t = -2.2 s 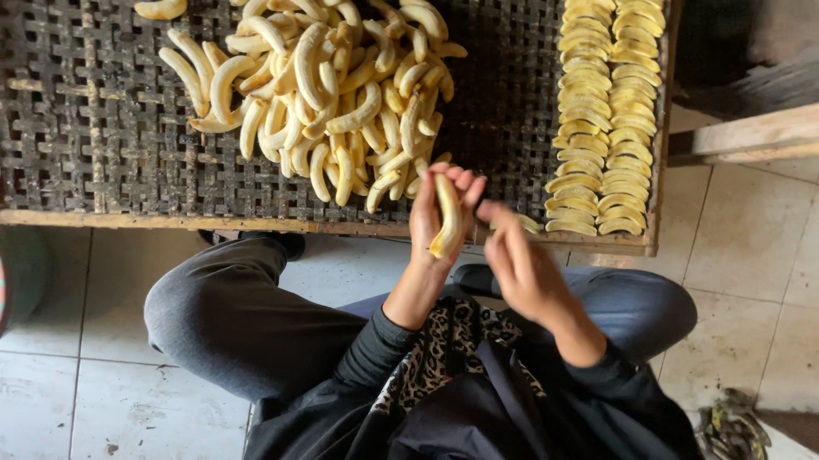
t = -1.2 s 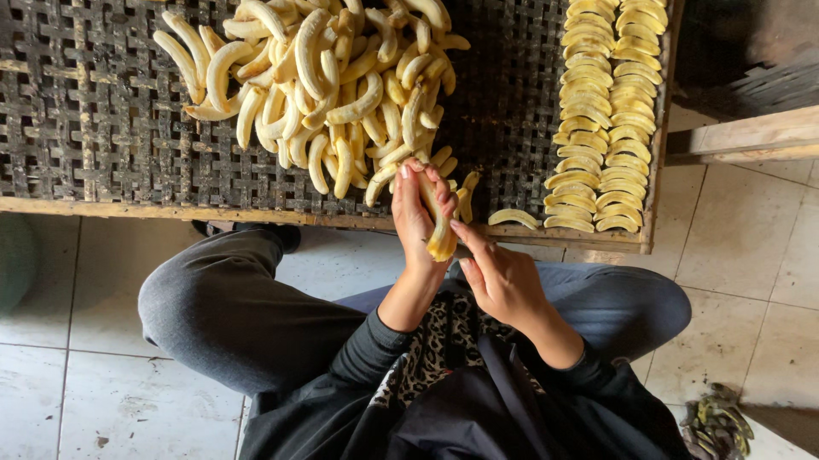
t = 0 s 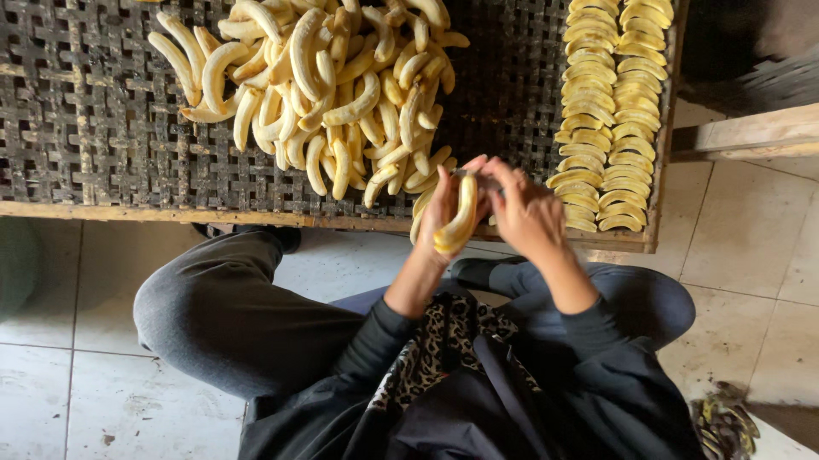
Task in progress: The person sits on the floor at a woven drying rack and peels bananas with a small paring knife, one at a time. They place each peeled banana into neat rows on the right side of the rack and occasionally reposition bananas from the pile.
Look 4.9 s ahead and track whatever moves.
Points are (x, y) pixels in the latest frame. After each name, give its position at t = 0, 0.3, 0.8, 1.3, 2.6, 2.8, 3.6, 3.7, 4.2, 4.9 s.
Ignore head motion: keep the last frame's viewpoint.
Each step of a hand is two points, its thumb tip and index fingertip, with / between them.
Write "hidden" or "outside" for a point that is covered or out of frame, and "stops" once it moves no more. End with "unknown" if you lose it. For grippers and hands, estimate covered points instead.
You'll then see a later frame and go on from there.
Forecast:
paring knife with teal handle: (482, 181) (509, 157) (505, 154) (496, 150) (464, 237) hidden hidden hidden (516, 144) (522, 146)
peeled banana: hidden hidden hidden (464, 135) (448, 197) (451, 203) (486, 219) (489, 214) (464, 175) (488, 184)
left hand: (448, 176)/(478, 167) (478, 187)/(482, 175) (447, 163)/(435, 146) (438, 143)/(435, 123) (398, 145)/(409, 115) (407, 149)/(418, 124) (458, 163)/(475, 155) (461, 162)/(477, 154) (500, 178)/(501, 152) (439, 171)/(432, 158)
right hand: (494, 188)/(495, 161) (512, 171)/(531, 134) (508, 168)/(530, 135) (502, 169)/(509, 145) (480, 247)/(472, 213) (478, 246)/(472, 212) (482, 212)/(492, 175) (484, 204)/(492, 171) (522, 161)/(537, 127) (524, 162)/(545, 129)

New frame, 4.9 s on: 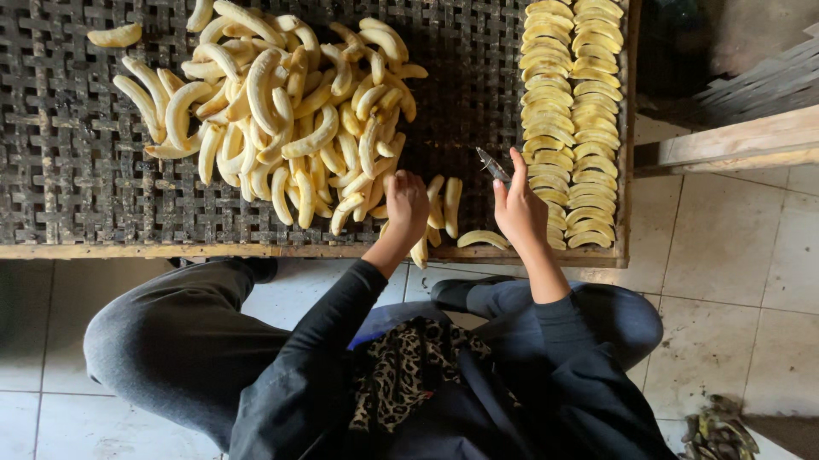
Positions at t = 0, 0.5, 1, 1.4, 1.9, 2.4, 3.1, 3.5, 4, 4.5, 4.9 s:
paring knife with teal handle: (494, 167) (476, 214) (437, 251) hidden hidden hidden (487, 173) (488, 165) (449, 243) hidden hidden
peeled banana: hidden (429, 177) (390, 202) (405, 215) (432, 228) (452, 222) (452, 202) (452, 202) (452, 202) (452, 202) hidden
peeled banana: hidden hidden hidden hidden hidden hidden hidden (436, 158) (408, 191) (415, 201) (437, 217)
left hand: (418, 195)/(411, 182) (388, 161)/(396, 137) (354, 172)/(368, 154) (373, 180)/(390, 172) (405, 192)/(426, 187) (438, 198)/(458, 189) (405, 191)/(411, 179) (427, 179)/(440, 146) (361, 165)/(377, 155) (373, 166)/(388, 159) (403, 173)/(421, 173)
right hand: (497, 183)/(515, 151) (480, 200)/(464, 207) (451, 258)/(439, 225) (453, 261)/(442, 226) (455, 243)/(449, 210) (465, 212)/(469, 184) (493, 186)/(513, 152) (492, 185)/(502, 155) (461, 251)/(453, 215) (453, 252)/(449, 218) (461, 243)/(454, 209)

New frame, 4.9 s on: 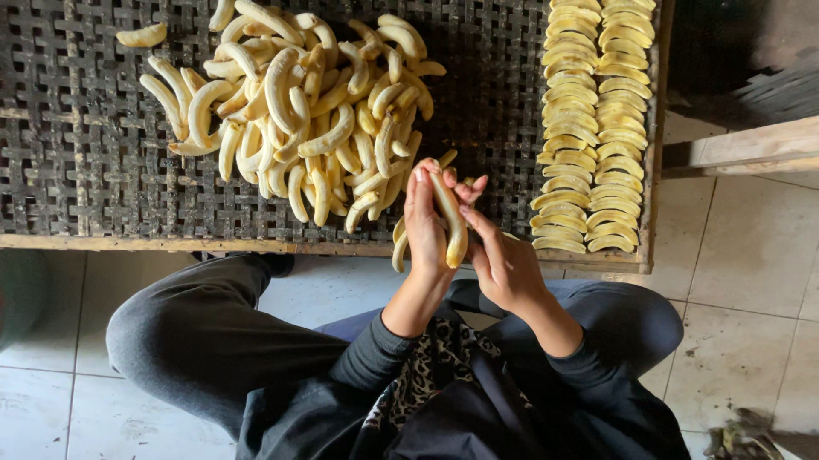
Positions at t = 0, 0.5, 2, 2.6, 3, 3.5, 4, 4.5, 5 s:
paring knife with teal handle: hidden hidden (499, 167) (474, 198) (452, 227) (464, 203) (473, 185) (480, 170) (439, 120)
peeled banana: (452, 217) (467, 227) hidden hidden hidden hidden hidden hidden hidden
peeled banana: hidden hidden hidden (417, 159) (425, 170) (445, 187) (464, 203) (467, 196) hidden
left hand: (418, 172)/(437, 172) (450, 188)/(469, 186) (451, 162)/(438, 126) (391, 136)/(408, 119) (391, 142)/(407, 127) (419, 154)/(437, 143) (446, 168)/(461, 162) (453, 161)/(463, 152) (446, 167)/(444, 147)
right hand: (476, 243)/(470, 209) (477, 222)/(478, 192) (502, 181)/(520, 148) (473, 222)/(467, 196) (466, 238)/(458, 205) (468, 232)/(466, 200) (478, 214)/(478, 183) (490, 185)/(502, 152) (424, 84)/(423, 78)

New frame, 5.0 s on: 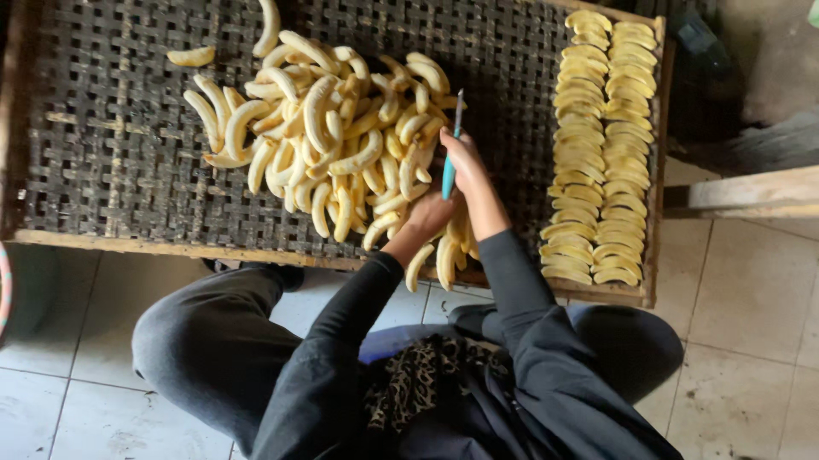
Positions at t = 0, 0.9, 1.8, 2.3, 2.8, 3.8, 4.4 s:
paring knife with teal handle: (452, 151) (352, 146) (522, 229) (503, 222) (494, 214) hidden hidden
heap of peeled bananas: (343, 138) (272, 113) (267, 118) stops
peeled banana: hidden hidden hidden (399, 123) (442, 175) (464, 230) (461, 240)
left hand: (455, 195)/(454, 176) (361, 168)/(363, 141) (431, 137)/(440, 115) (438, 135)/(437, 111) (403, 148)/(415, 130) (428, 179)/(446, 183) (449, 197)/(463, 202)
right hand: (440, 117)/(439, 111) (349, 74)/(351, 61) (524, 214)/(522, 195) (505, 208)/(502, 187) (503, 228)/(492, 201) (486, 251)/(483, 218) (479, 235)/(480, 206)

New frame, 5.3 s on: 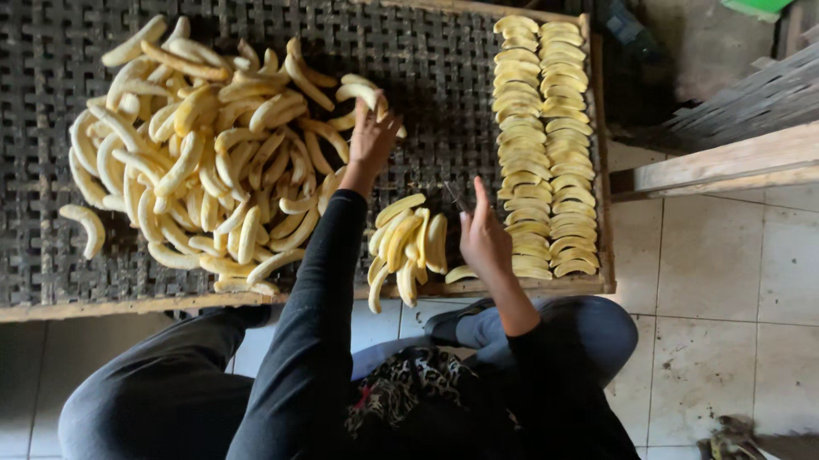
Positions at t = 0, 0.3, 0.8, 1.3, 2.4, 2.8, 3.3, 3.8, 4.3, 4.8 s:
paring knife with teal handle: (459, 202) (456, 200) (423, 248) hidden (435, 204) (467, 204) (455, 196) (437, 270) hidden hidden
peeled banana: (389, 125) (390, 135) (390, 202) (406, 223) (421, 233) (417, 239) (417, 239) hidden hidden hidden
peeled banana: (362, 93) (362, 93) (362, 93) (362, 93) (362, 93) (356, 92) (345, 78) (393, 204) (396, 231) (407, 255)
left hand: (402, 124)/(406, 104) (397, 136)/(395, 116) (353, 178)/(367, 173) (370, 187)/(386, 189) (406, 218)/(420, 208) (389, 121)/(402, 90) (344, 93)/(332, 69) (336, 204)/(352, 176) (331, 215)/(363, 193) (347, 194)/(364, 184)
right hand: (464, 214)/(482, 179) (458, 217)/(473, 183) (433, 260)/(426, 227) (433, 257)/(426, 225) (448, 210)/(447, 188) (468, 220)/(481, 186) (456, 217)/(471, 185) (449, 283)/(443, 247) (438, 280)/(435, 250) (430, 265)/(425, 236)

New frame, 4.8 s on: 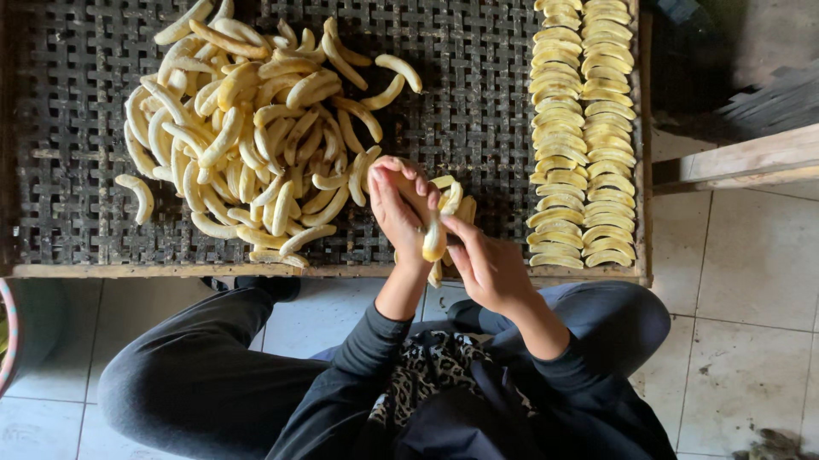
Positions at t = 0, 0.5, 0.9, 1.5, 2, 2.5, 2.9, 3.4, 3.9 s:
paring knife with teal handle: hidden hidden (344, 121) (234, 105) stops
peeled banana: (434, 230) (427, 213) (369, 203) (388, 199) (491, 210) (452, 211) (485, 206) (503, 208) (487, 231)
left hand: (377, 172)/(394, 163) (407, 168)/(423, 169) (355, 159)/(374, 135) (358, 173)/(378, 150) (484, 223)/(479, 215) (452, 220)/(447, 218) (476, 209)/(486, 217) (455, 214)/(470, 217) (446, 223)/(430, 202)
right hand: (456, 248)/(452, 218) (445, 208)/(438, 178) (378, 122)/(373, 107) (389, 190)/(395, 173) (492, 222)/(490, 208) (500, 241)/(498, 235) (485, 210)/(480, 217) (494, 202)/(490, 205) (481, 223)/(477, 218)

